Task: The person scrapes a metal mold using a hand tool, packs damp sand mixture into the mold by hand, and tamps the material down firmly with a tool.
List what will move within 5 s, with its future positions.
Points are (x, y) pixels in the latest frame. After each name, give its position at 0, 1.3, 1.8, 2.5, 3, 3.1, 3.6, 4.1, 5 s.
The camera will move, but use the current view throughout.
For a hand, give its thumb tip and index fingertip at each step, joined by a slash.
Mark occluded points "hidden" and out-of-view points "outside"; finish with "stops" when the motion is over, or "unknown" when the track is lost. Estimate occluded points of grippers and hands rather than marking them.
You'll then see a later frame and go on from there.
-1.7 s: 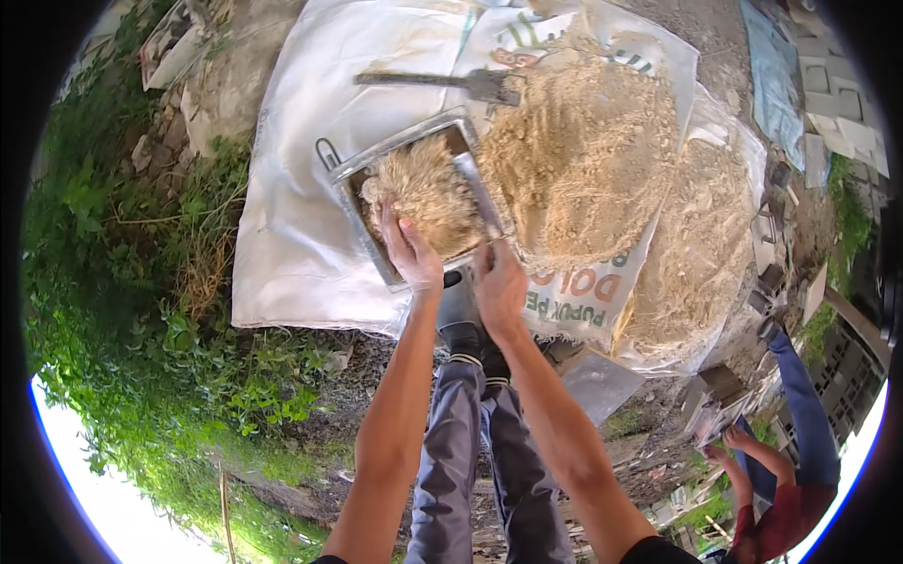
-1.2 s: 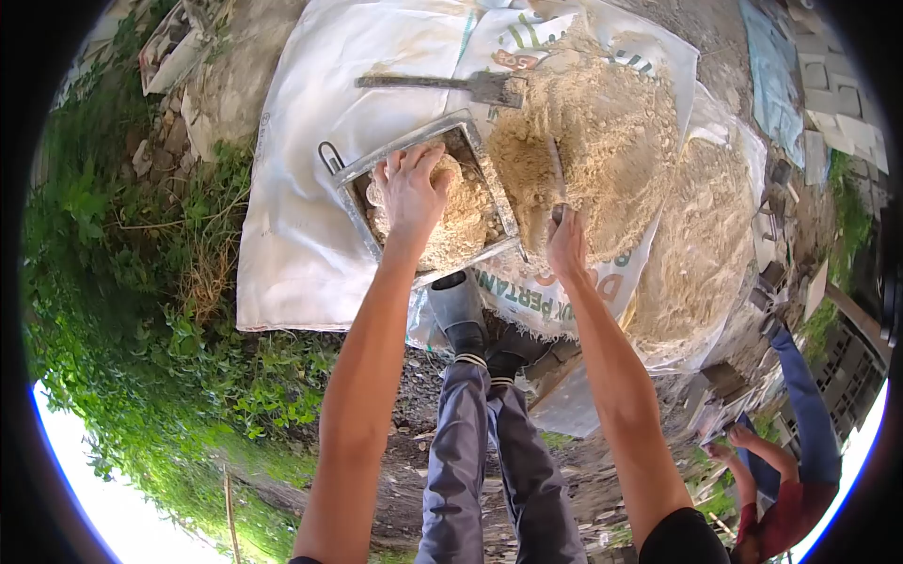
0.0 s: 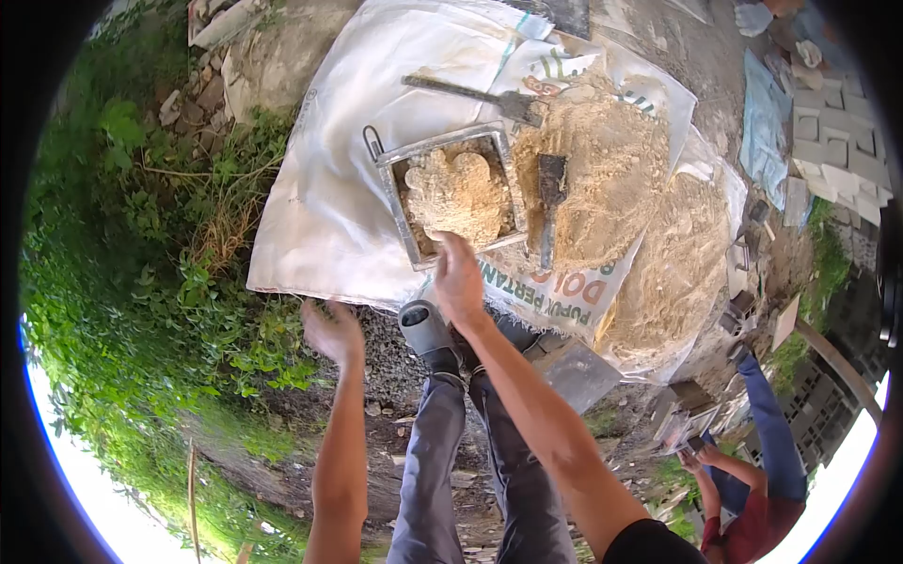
short flat-bladed metal trowel: (550, 199) (550, 199) (550, 199) (550, 199) (550, 199) (550, 199) (550, 199) (550, 199) (560, 130)
left hand: (336, 301)/(309, 302) (458, 188)/(444, 154) (469, 181)/(450, 148) (453, 182)/(433, 149) (448, 174)/(445, 149) (456, 177)/(454, 157) (461, 169)/(461, 152) (476, 148)/(476, 138) (419, 173)/(423, 155)
right hand: (444, 253)/(443, 234) (492, 171)/(496, 141) (491, 143)/(492, 135) (487, 144)/(489, 131) (485, 146)/(485, 135) (485, 155)/(482, 145) (483, 149)/(478, 133) (536, 155)/(533, 156) (551, 163)/(558, 163)

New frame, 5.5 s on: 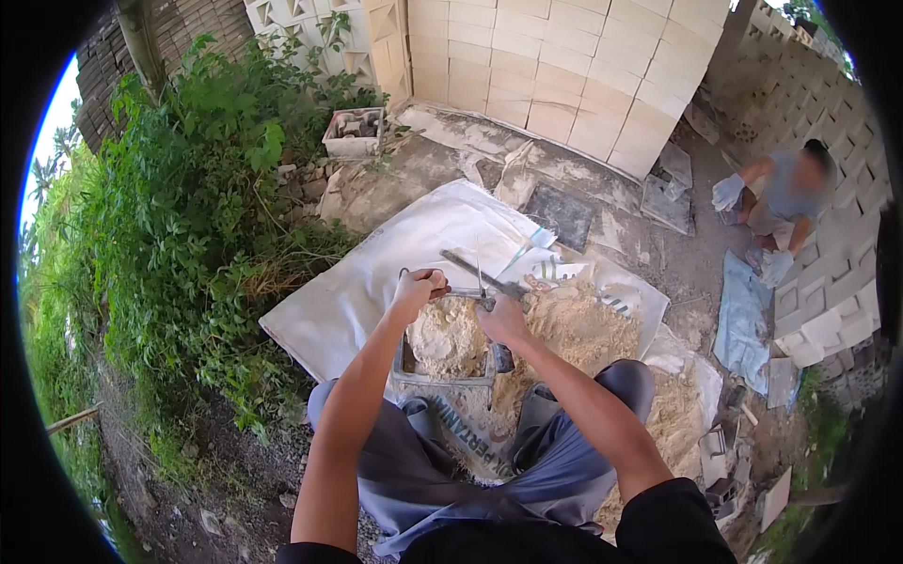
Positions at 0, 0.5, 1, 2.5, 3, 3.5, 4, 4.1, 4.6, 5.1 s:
short flat-bladed metal trowel: (487, 307) (460, 307) (456, 363) (513, 359) (513, 359) (516, 316) (513, 331) stops
left hand: (439, 275)/(444, 278) (433, 338)/(429, 332) (402, 329)/(402, 324) (471, 328)/(467, 304) (444, 324)/(442, 313) (470, 326)/(461, 306) (443, 318)/(439, 303) (438, 317)/(433, 301) (437, 320)/(422, 302) (477, 322)/(470, 301)
right hand: (475, 307)/(488, 310) (455, 332)/(466, 330) (456, 377)/(467, 377) (508, 374)/(514, 374) (508, 370)/(515, 374) (512, 333)/(520, 335) (478, 327)/(481, 314) (470, 328)/(476, 312) (470, 328)/(478, 309) (488, 337)/(500, 326)

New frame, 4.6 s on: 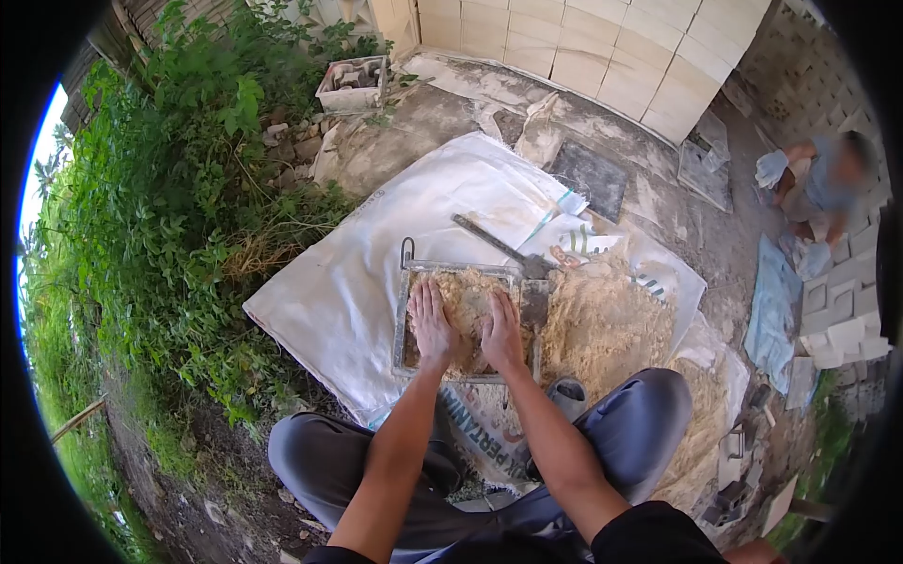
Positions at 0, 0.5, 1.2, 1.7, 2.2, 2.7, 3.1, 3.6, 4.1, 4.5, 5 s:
left hand: (445, 306)/(427, 283) (494, 309)/(486, 282) (509, 311)/(499, 292) (515, 313)/(506, 284) (453, 264)/(431, 247) (498, 334)/(506, 308) (460, 346)/(446, 316) (454, 349)/(429, 328) (471, 370)/(471, 341) (455, 379)/(447, 366) (477, 380)/(468, 361)
right hand: (486, 317)/(497, 293) (508, 328)/(522, 313) (508, 329)/(518, 317) (508, 328)/(519, 316) (510, 327)/(519, 318) (510, 331)/(519, 316) (512, 330)/(520, 318) (512, 330)/(519, 316) (495, 343)/(485, 319) (503, 366)/(498, 348) (505, 358)/(502, 351)

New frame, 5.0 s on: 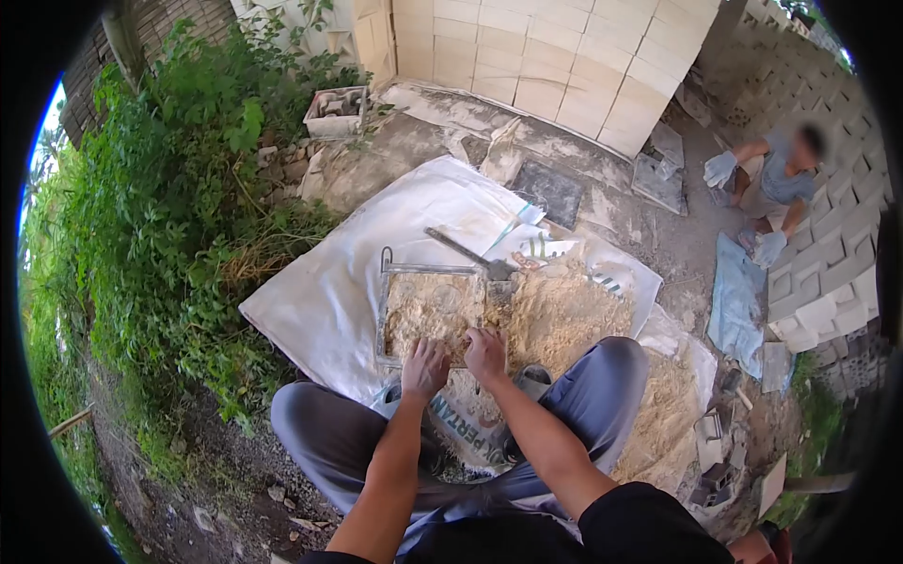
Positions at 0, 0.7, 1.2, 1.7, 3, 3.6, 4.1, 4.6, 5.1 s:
long-handled metal tamper: (471, 255) (468, 252) (499, 215) (456, 269) (422, 303) (417, 299) (423, 296) (425, 307) (435, 296)
left hand: (450, 361)/(441, 346) (462, 298)/(447, 271) (460, 303)/(445, 276) (395, 340)/(391, 320) (434, 369)/(390, 318) stops
right hand: (473, 342)/(470, 336) (481, 260)/(481, 255) (494, 228)/(505, 221) (473, 220)/(471, 233) (448, 255)/(449, 287) (431, 258)/(438, 289) (451, 255)/(453, 287) (444, 268)/(446, 299) (452, 254)/(457, 285)

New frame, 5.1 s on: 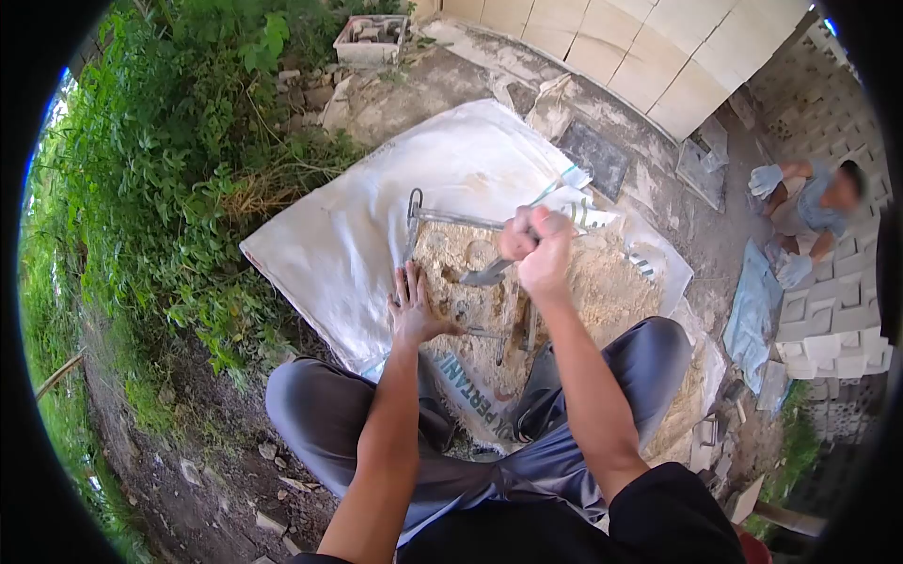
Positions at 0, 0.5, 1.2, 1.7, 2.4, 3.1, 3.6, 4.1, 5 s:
long-handled metal tamper: (498, 265) (510, 271) (539, 256) (544, 273) (530, 293) (531, 295) (545, 287) (548, 288) (538, 298)
right hand: (527, 215)/(525, 254) (531, 221)/(532, 255) (578, 217)/(554, 235) (597, 231)/(572, 262) (575, 257)/(561, 285) (574, 254)/(561, 283) (596, 241)/(579, 271) (606, 244)/(586, 270) (575, 250)/(553, 272)

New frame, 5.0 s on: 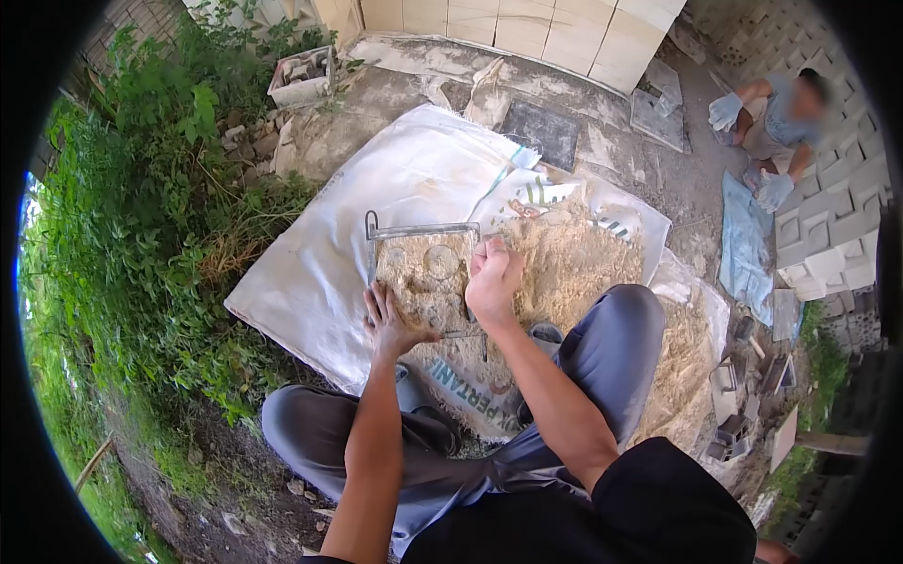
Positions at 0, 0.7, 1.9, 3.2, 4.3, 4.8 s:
long-handled metal tamper: (476, 293) (465, 261) (471, 230) (472, 238) (491, 291) (477, 294)
right hand: (501, 238)/(486, 264) (507, 201)/(499, 230) (519, 183)/(506, 212) (515, 182)/(502, 211) (553, 246)/(533, 279) (530, 250)/(514, 283)

